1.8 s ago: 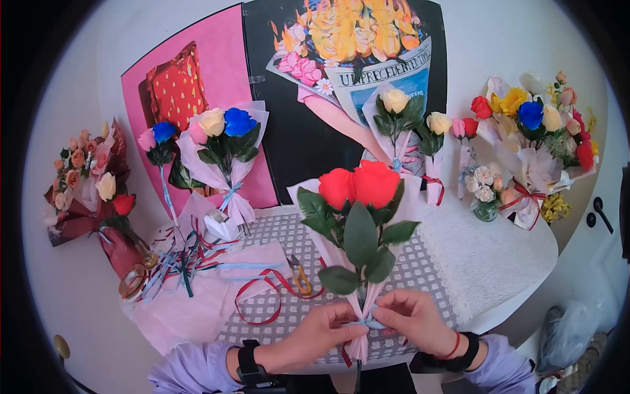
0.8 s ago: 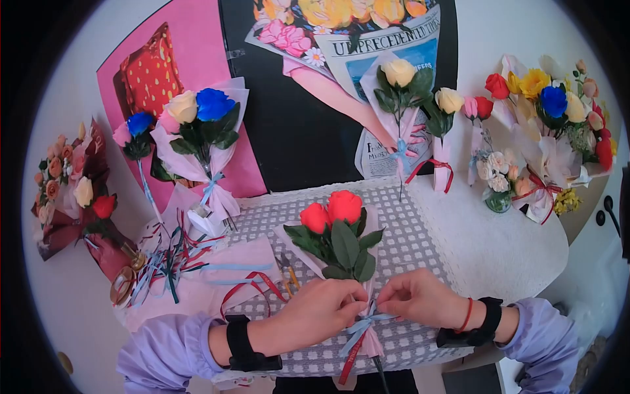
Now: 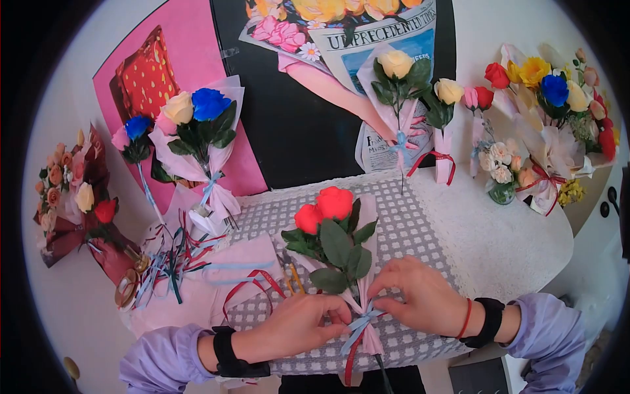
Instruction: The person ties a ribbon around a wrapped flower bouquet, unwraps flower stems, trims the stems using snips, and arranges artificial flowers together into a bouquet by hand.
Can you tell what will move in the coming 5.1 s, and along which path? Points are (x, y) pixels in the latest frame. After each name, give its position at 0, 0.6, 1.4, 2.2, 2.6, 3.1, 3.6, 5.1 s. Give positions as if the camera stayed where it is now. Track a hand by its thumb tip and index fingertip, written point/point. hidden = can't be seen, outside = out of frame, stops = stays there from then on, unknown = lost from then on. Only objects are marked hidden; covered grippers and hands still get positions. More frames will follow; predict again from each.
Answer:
left hand: (345, 331)/(343, 320) (346, 325)/(345, 319) (351, 323)/(351, 315) (362, 317)/(363, 324) (362, 320)/(363, 325) (364, 321)/(366, 324) (366, 319)/(367, 323) (368, 318)/(371, 321)
right hand: (382, 302)/(378, 296) (365, 325)/(361, 318) (370, 313)/(369, 310) (378, 323)/(378, 321) (377, 327)/(374, 331) (377, 326)/(373, 329) stops

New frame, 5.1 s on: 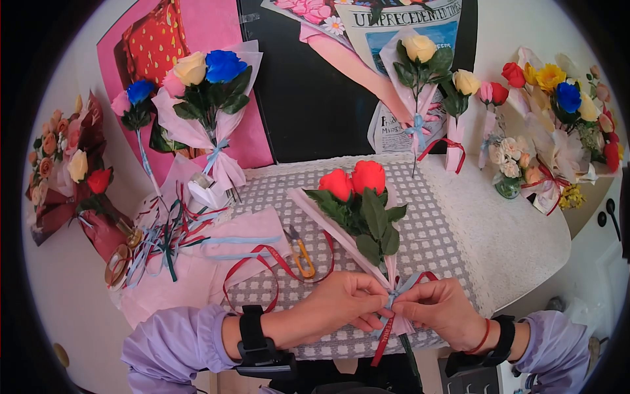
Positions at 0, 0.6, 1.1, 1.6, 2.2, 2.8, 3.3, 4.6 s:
left hand: (387, 298)/(388, 303) (388, 301)/(390, 303) (390, 300)/(388, 304) (389, 301)/(390, 303) (391, 302)/(390, 306) (388, 304)/(388, 306) (381, 292)/(381, 294) (379, 295)/(361, 301)
right hand: (398, 307)/(392, 306) (401, 305)/(395, 307) (402, 306)/(396, 307) (403, 303)/(398, 305) (402, 303)/(397, 306) (403, 306)/(401, 310) (404, 308)/(404, 308) (384, 277)/(384, 279)

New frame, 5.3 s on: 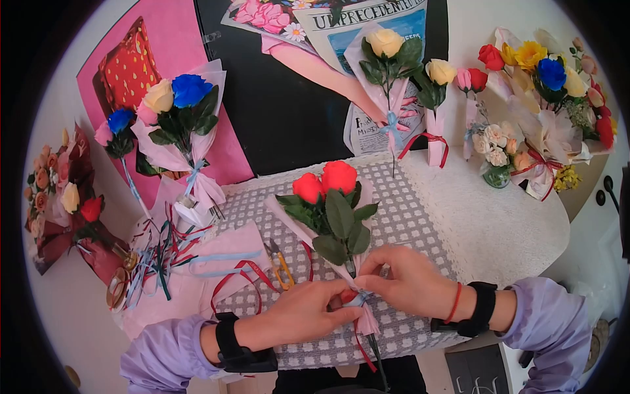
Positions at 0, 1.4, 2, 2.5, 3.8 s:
left hand: (356, 311)/(342, 312) (352, 286)/(351, 284) (351, 287)/(350, 287) (355, 287)/(351, 286) (359, 285)/(353, 285)
right hand: (365, 279)/(371, 279) (375, 288)/(373, 288) (378, 291)/(378, 289) (374, 289)/(374, 289) (367, 292)/(381, 300)

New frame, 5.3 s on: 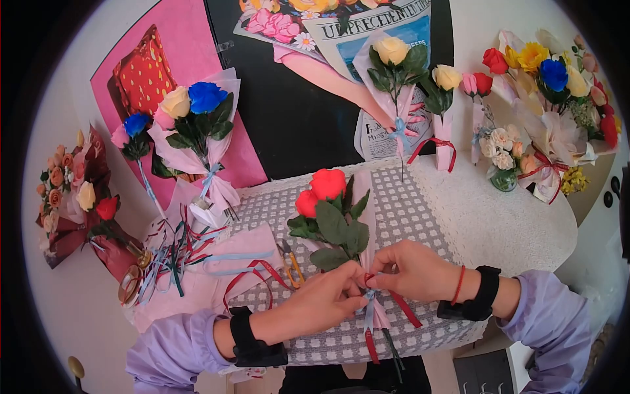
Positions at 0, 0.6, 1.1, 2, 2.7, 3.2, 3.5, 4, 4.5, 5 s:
left hand: (366, 299)/(360, 290) (359, 301)/(358, 285) (360, 301)/(358, 286) (371, 289)/(369, 291) (373, 297)/(369, 288) (370, 294)/(373, 284) (369, 297)/(372, 288) (380, 292)/(372, 287) (377, 300)/(369, 293) (379, 299)/(369, 293)
right hand: (374, 283)/(379, 282) (379, 281)/(383, 282) (380, 284)/(381, 284) (397, 301)/(397, 303) (393, 301)/(401, 303) (408, 298)/(406, 299) (402, 299)/(406, 305) (403, 298)/(402, 298) (410, 294)/(409, 290) (429, 290)/(418, 286)

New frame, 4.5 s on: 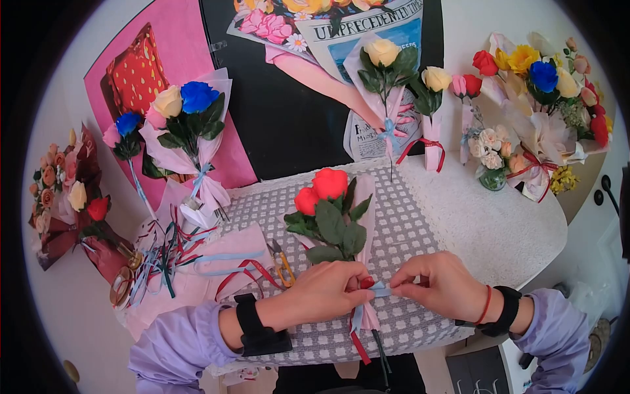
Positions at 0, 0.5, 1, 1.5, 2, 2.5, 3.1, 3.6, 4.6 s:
left hand: (368, 297)/(360, 290) (370, 296)/(360, 291) (373, 295)/(364, 295) (370, 293)/(357, 291) (371, 296)/(364, 292) (367, 289)/(366, 288) (368, 287)/(363, 290) (366, 287)/(363, 287) (350, 295)/(337, 284)
right hand: (401, 291)/(399, 287) (419, 287)/(408, 283) (413, 256)/(407, 252) (404, 256)/(404, 252) (397, 289)/(400, 288) (395, 306)/(396, 308) (393, 301)/(394, 298) (386, 319)/(380, 311) (385, 302)/(395, 299)

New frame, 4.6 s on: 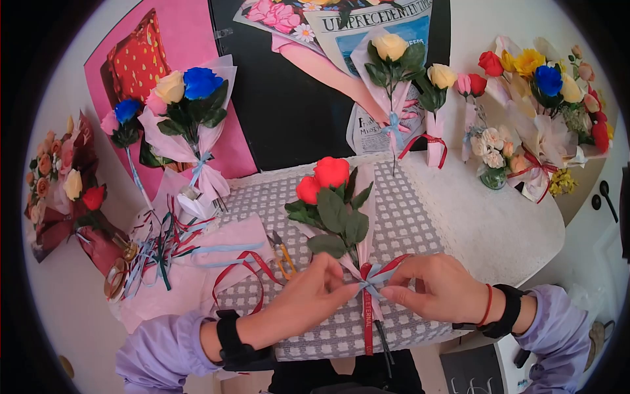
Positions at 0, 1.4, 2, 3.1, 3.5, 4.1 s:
two-red-rose bouquet in pink wrap with ribbons: (343, 225) (347, 222) (347, 223) (308, 135) (298, 71) (298, 85)
left hand: (354, 289)/(340, 277) (385, 262)/(387, 250) (381, 254)/(383, 237) (347, 218)/(348, 214) (311, 134)/(318, 132) (310, 135)/(308, 132)
right hand: (391, 296)/(400, 293) (397, 272)/(403, 278) (396, 294)/(400, 294) (365, 213)/(369, 188) (315, 123)/(320, 122) (320, 123)/(320, 125)

